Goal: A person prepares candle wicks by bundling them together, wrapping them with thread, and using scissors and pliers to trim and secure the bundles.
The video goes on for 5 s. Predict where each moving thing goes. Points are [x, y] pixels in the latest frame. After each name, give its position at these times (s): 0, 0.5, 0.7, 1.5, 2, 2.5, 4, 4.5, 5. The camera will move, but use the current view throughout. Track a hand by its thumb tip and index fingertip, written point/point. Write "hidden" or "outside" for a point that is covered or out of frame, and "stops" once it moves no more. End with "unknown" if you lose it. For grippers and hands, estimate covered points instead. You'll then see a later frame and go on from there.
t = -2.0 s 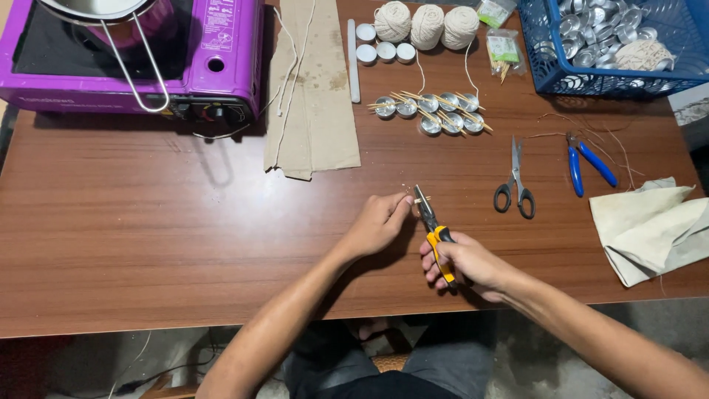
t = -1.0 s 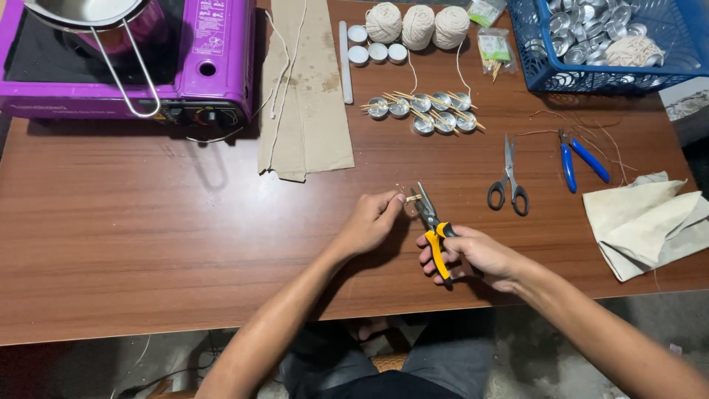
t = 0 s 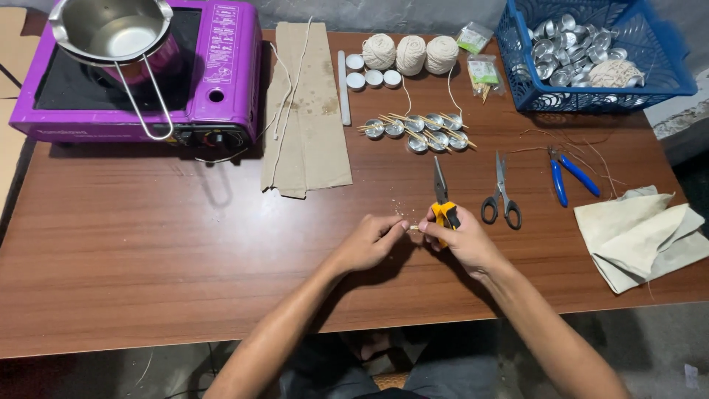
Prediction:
yellow and black pliers: [443, 206] [444, 204] [480, 191] [524, 178] [531, 180] stops
toothpick holder with wick: [413, 227] [413, 225] [405, 212] [400, 209] [400, 212] [398, 205] [401, 205] [395, 199] [388, 193]
aluminium tealight cup: hidden hidden hidden hidden hidden hidden hidden [526, 83] [398, 155]
left hand: [407, 226]/[393, 243] [404, 222]/[393, 242] [394, 212]/[387, 235] [385, 211]/[384, 232] [384, 211]/[384, 233] [381, 207]/[374, 227] [388, 207]/[380, 228] [383, 207]/[381, 226] [376, 202]/[376, 221]
right hand: [418, 227]/[427, 219] [421, 213]/[424, 212] [471, 201]/[464, 195] [515, 189]/[525, 172] [457, 189]/[454, 184] [582, 49]/[574, 81] [565, 83]/[567, 95] [536, 93]/[525, 91] [405, 171]/[400, 166]

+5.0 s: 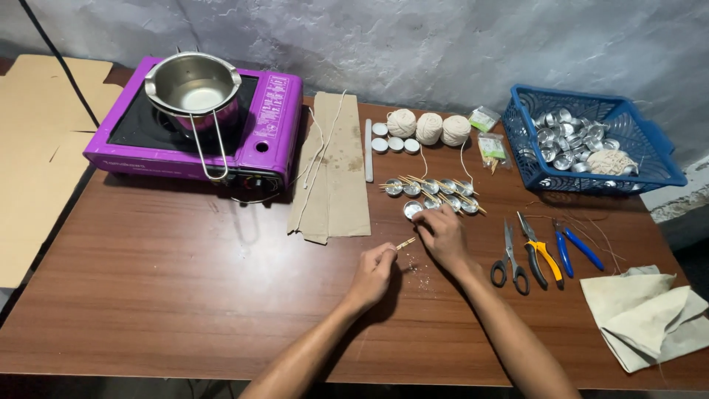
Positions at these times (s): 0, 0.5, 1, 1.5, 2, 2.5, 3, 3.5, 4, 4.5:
toothpick holder with wick: [404, 244] [405, 242] [407, 243] [410, 251] [410, 250] [411, 252] [411, 254] [424, 233] [428, 200] [415, 200]
right hand: [418, 226]/[414, 221] [420, 220]/[419, 215] [417, 240]/[415, 235] [420, 250]/[417, 247] [422, 252]/[418, 246] [422, 251]/[418, 248] [419, 256]/[416, 252] [432, 240]/[431, 235] [434, 208]/[432, 204] [424, 207]/[427, 203]

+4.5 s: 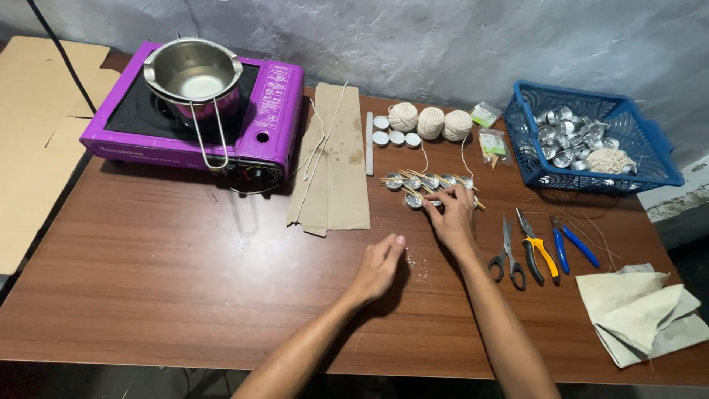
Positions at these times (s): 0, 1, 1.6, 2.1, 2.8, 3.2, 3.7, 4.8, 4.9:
black-handled scissors: [507, 254] [507, 254] [507, 254] [507, 254] [507, 254] [507, 254] [507, 254] [503, 272] [503, 273]
length of waxed white string: [256, 193] [256, 193] [256, 193] [256, 193] [256, 193] [256, 193] [243, 194] [362, 213] [366, 213]
left hand: [401, 240]/[400, 262] [401, 240]/[400, 262] [396, 240]/[394, 261] [395, 239]/[398, 261] [394, 239]/[385, 252] [303, 209]/[295, 207] [266, 204]/[269, 197] [357, 221]/[358, 215] [358, 222]/[361, 216]
right hand: [424, 203]/[427, 199] [423, 203]/[424, 198] [475, 382]/outside unknown

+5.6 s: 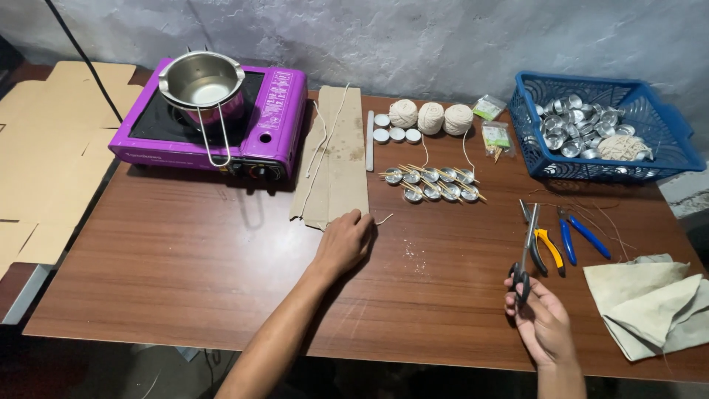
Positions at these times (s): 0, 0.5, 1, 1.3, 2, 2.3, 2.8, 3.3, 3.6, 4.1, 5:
black-handled scissors: [525, 257] [537, 264] [535, 266] [539, 265] [515, 264] [473, 277] [432, 271] stops
length of waxed white string: [371, 224] [371, 226] [364, 227] [366, 218] [372, 224] [392, 219] [400, 226] stops
left hand: [371, 229]/[367, 226] [371, 228]/[366, 229] [367, 231]/[368, 230] [368, 220]/[371, 218] [388, 218]/[390, 222] [403, 214]/[403, 221] [415, 223]/[418, 227] [418, 228]/[420, 229] [418, 225]/[421, 224] [413, 226]/[415, 229] [420, 231]/[421, 233]
right hand: [519, 289]/[514, 278] [525, 294]/[516, 281] [523, 296]/[516, 282] [523, 297]/[515, 278] [503, 291]/[498, 282] [463, 297]/[460, 301] [428, 291]/[428, 301] stops

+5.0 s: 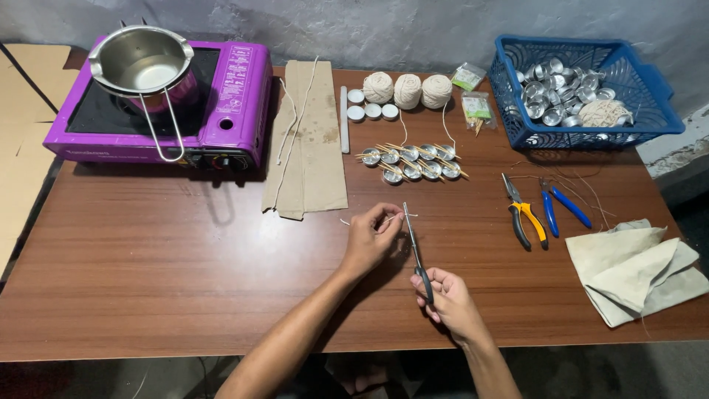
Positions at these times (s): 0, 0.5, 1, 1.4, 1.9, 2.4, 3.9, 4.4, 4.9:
black-handled scissors: [417, 255] [419, 254] [424, 253] [423, 252] [439, 245] [487, 217] [502, 207] stops
short white wick piece: hidden hidden hidden hidden [407, 233] [407, 233] [408, 227] [436, 207] [437, 208]
left hand: [402, 217]/[403, 219] [406, 219]/[406, 219] [410, 219]/[410, 216] [409, 217]/[408, 216] [404, 213]/[403, 210] [335, 187]/[334, 181] [327, 173]/[322, 170] [338, 180]/[331, 180] [342, 184]/[334, 187]
right hand: [413, 279]/[419, 288] [414, 277]/[419, 288] [418, 271]/[425, 288] [418, 272]/[422, 285] [437, 262]/[431, 276] [491, 240]/[505, 234] [411, 233]/[413, 230] [447, 202]/[447, 198] [550, 102]/[552, 117]

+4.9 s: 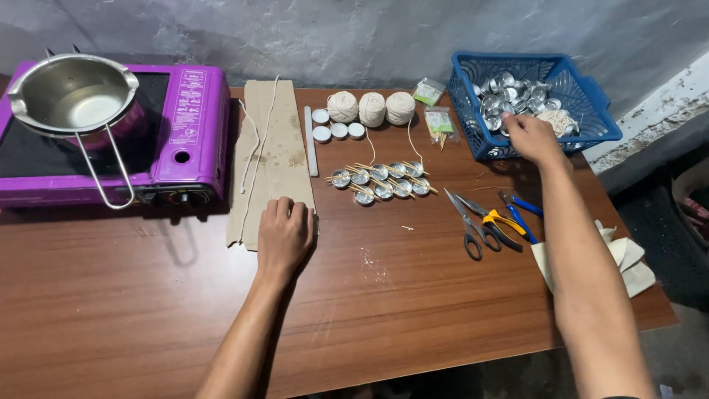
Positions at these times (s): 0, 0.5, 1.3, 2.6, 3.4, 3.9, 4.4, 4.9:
pair of wooden toothpicks: hidden hidden [442, 142] [386, 261] [380, 253] [382, 248] [381, 255] [372, 239]
left hand: [309, 212]/[301, 216] [310, 214]/[300, 217] [308, 215]/[301, 219] [375, 266]/[382, 258] [371, 258]/[376, 252] [371, 254]/[377, 248] [373, 260]/[378, 258] [363, 248]/[367, 245]
right hand: [504, 118]/[506, 131] [472, 139]/[474, 139] [447, 149]/[449, 148] [400, 264]/[400, 262] [393, 249]/[389, 249] [393, 249]/[386, 243] [392, 255]/[387, 248] [412, 231]/[411, 227]

